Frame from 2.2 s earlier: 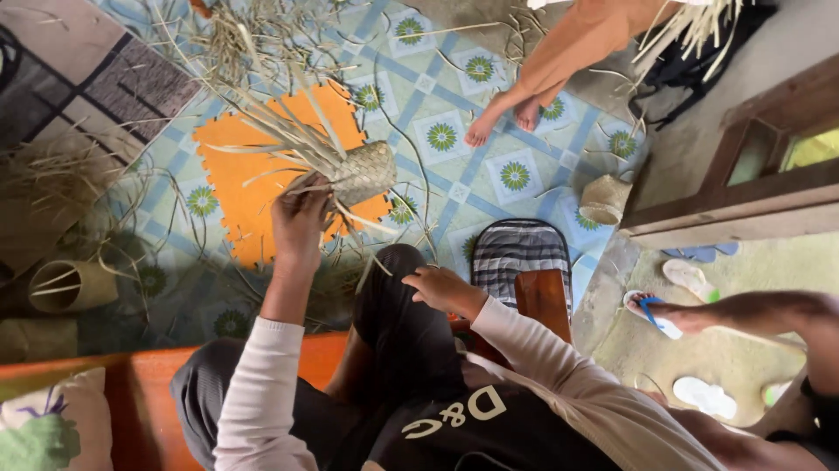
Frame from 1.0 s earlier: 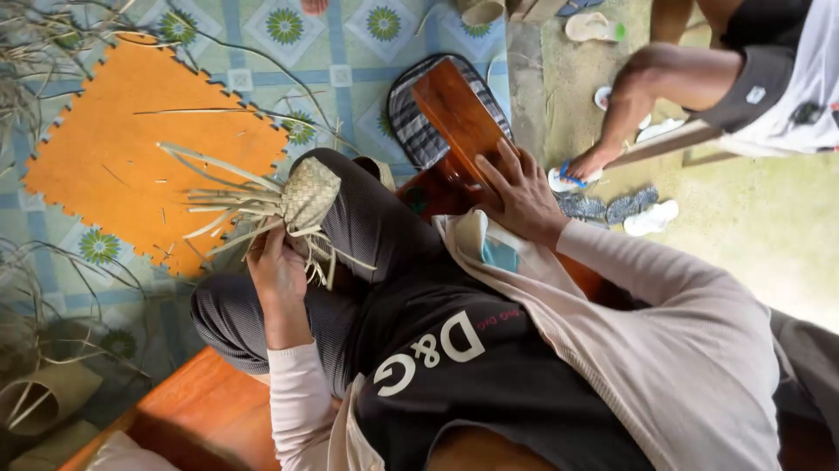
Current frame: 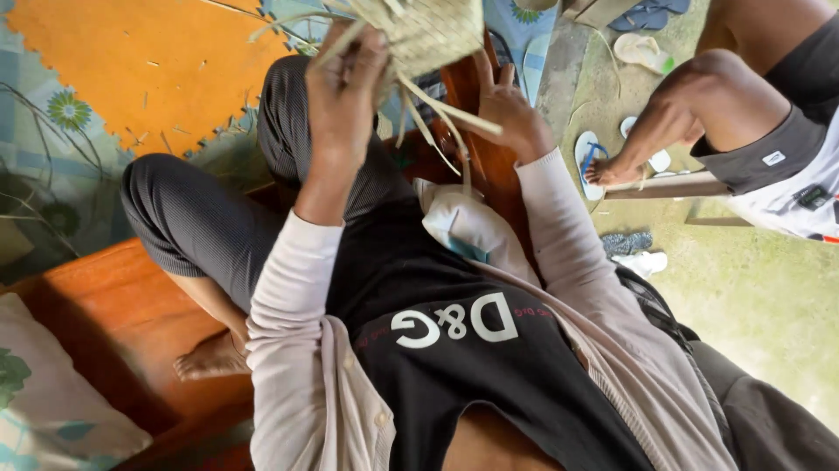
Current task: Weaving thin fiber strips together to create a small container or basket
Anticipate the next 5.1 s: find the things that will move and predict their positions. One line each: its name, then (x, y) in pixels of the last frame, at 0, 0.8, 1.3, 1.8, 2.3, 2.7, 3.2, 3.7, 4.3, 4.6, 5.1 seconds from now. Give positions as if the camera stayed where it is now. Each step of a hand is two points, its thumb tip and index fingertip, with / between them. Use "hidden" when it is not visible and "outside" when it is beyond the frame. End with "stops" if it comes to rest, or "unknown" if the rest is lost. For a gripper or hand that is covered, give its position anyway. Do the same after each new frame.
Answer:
small partly woven basket with loose fiber strips: (426, 29) (409, 4) (463, 31) (472, 99) (473, 116) (476, 125) (457, 130) (456, 136) (454, 141) (455, 146) (461, 145)
left hand: (375, 53)/(377, 69) outside/(390, 1) (424, 11)/(426, 17) (446, 86)/(445, 85) (452, 119)/(452, 116) (452, 140)/(452, 138) (437, 142)/(442, 138) (443, 144)/(443, 132) (437, 144)/(437, 138) (444, 146)/(444, 139) (454, 146)/(446, 147)
right hand: (442, 121)/(480, 56) (450, 46)/(460, 25) (470, 48)/(468, 29) (473, 86)/(478, 66) (455, 119)/(469, 101) (452, 135)/(476, 123) (453, 158)/(450, 158) (444, 137)/(451, 130) (461, 142)/(450, 145) (451, 137)/(456, 133) (459, 139)/(457, 141)

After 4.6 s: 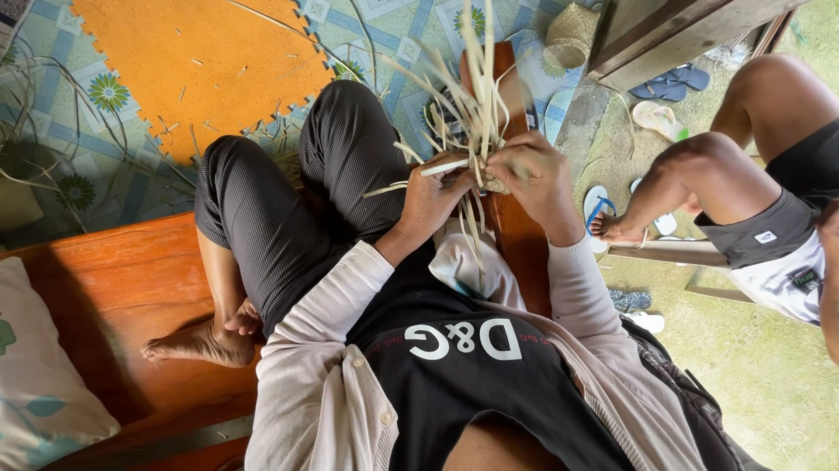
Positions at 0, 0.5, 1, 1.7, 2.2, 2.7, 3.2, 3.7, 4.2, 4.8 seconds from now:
left hand: (476, 169)/(477, 162) (486, 170)/(477, 170) (489, 168)/(485, 168) (495, 171)/(475, 183) (493, 182)/(478, 185) (474, 166)/(473, 190) (485, 156)/(470, 182) (476, 134)/(476, 164) (469, 159)/(464, 159) (479, 145)/(479, 151)
right hand: (487, 161)/(492, 158) (493, 164)/(492, 166) (495, 176)/(505, 175) (510, 188)/(499, 202) (503, 181)/(495, 175) (493, 180)/(487, 159) (494, 176)/(490, 161) (471, 178)/(481, 148) stops

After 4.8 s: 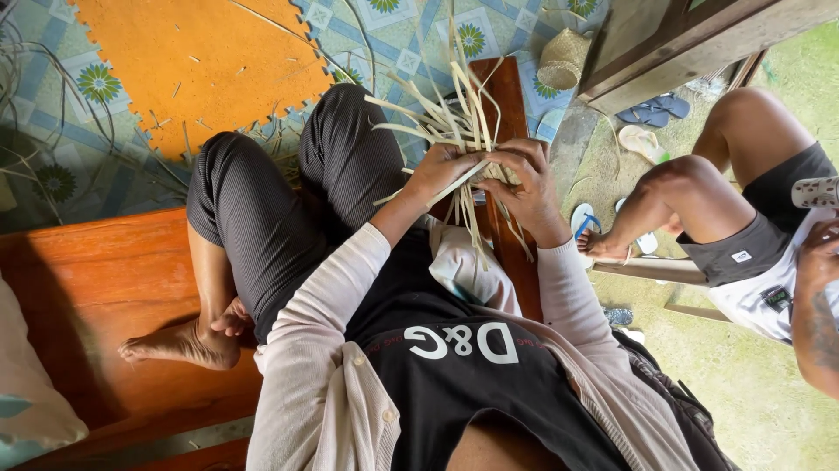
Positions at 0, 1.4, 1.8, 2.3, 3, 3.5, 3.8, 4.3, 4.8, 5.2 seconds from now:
small partly woven basket with loose fiber strips: (489, 167) (491, 172) (492, 177) (490, 172) (498, 189) (491, 186) (497, 192) (500, 187) (505, 184) (500, 170)
left hand: (480, 154)/(479, 160) (481, 171)/(483, 167) (476, 173)/(483, 167) (480, 165)/(488, 157) (479, 172)/(483, 163) (481, 169)/(490, 170) (485, 176)/(484, 172) (485, 172)/(485, 173) (500, 181)/(495, 176) (493, 176)/(482, 175)
right hand: (477, 180)/(487, 152) (489, 163)/(490, 164) (489, 171)/(489, 175) (492, 168)/(490, 170) (489, 165)/(495, 159) (492, 190)/(486, 191) (493, 173)/(500, 169) (502, 189)/(501, 196) (501, 174)/(511, 170) (506, 190)/(505, 195)

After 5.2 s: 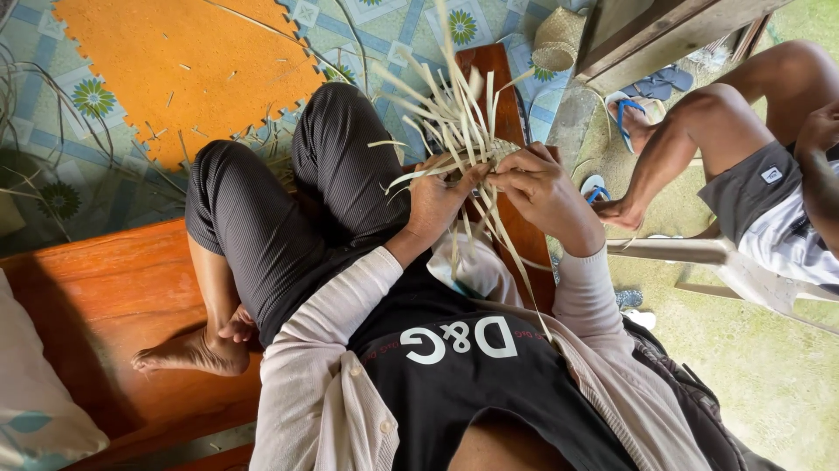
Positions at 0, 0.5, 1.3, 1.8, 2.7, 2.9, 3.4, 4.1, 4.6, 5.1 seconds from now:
small partly woven basket with loose fiber strips: (490, 162) (482, 176) (484, 182) (483, 183) (486, 187) (488, 195) (488, 196) (490, 184) (484, 199) (492, 201)
left hand: (484, 169)/(473, 169) (485, 183)/(478, 183) (469, 152)/(468, 176) (459, 191)/(469, 180) (474, 177)/(470, 178) (468, 176)/(470, 177) (462, 183)/(470, 175) (473, 174)/(477, 174) (469, 174)/(479, 175) (479, 183)/(483, 178)
right hand: (498, 182)/(497, 188) (494, 187)/(497, 172) (492, 184)/(481, 165) (494, 187)/(477, 164) (490, 182)/(481, 181) (474, 179)/(479, 177) (476, 177)/(481, 175) (481, 171)/(493, 178) (478, 194)/(474, 202) (480, 170)/(489, 170)

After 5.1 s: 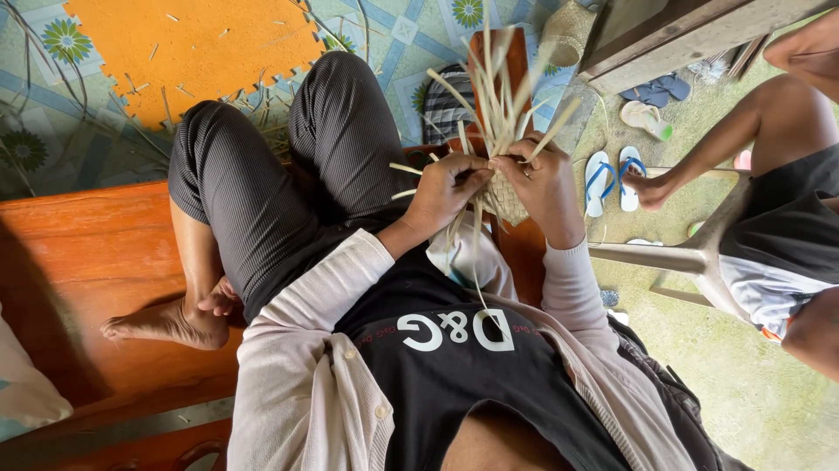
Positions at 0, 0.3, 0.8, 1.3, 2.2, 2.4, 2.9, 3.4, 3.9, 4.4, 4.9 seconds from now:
small partly woven basket with loose fiber strips: (501, 191) (489, 167) (495, 157) (498, 166) (508, 193) (510, 192) (497, 166) (500, 164) (494, 163) stops
left hand: (489, 172)/(493, 167) (487, 163)/(492, 162) (482, 157)/(485, 164) (492, 165)/(491, 167) (491, 169)/(493, 173) (499, 171)/(495, 179) (493, 162)/(494, 154) (492, 158)/(481, 171) (491, 164)/(491, 170) (479, 148)/(478, 173) (469, 149)/(473, 151)
right hand: (493, 158)/(502, 158) (499, 160)/(500, 164) (498, 166)/(488, 168) (493, 156)/(500, 155) (516, 178)/(505, 183) (517, 155)/(510, 157) (510, 166)/(514, 164) (507, 178)/(503, 182) (495, 178)/(507, 162) (489, 175)/(491, 146) (494, 170)/(492, 145)

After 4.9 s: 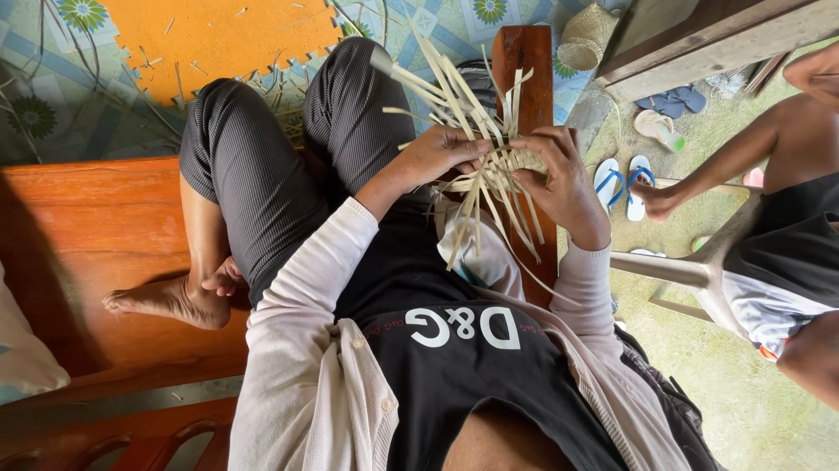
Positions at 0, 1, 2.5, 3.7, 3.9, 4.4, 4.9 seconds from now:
small partly woven basket with loose fiber strips: (509, 164) (498, 166) (513, 182) (514, 172) (514, 166) (503, 169) (520, 187)
left hand: (487, 147)/(490, 149) (474, 158)/(474, 156) (495, 164)/(501, 159) (500, 158)/(502, 159) (501, 151)/(506, 148) (494, 143)/(505, 143) (505, 165)/(511, 158)
right hand: (511, 170)/(511, 144) (511, 166)/(500, 143) (507, 160)/(513, 155) (510, 159)/(517, 163) (513, 157)/(510, 159) (506, 167)/(499, 165) (510, 161)/(520, 157)

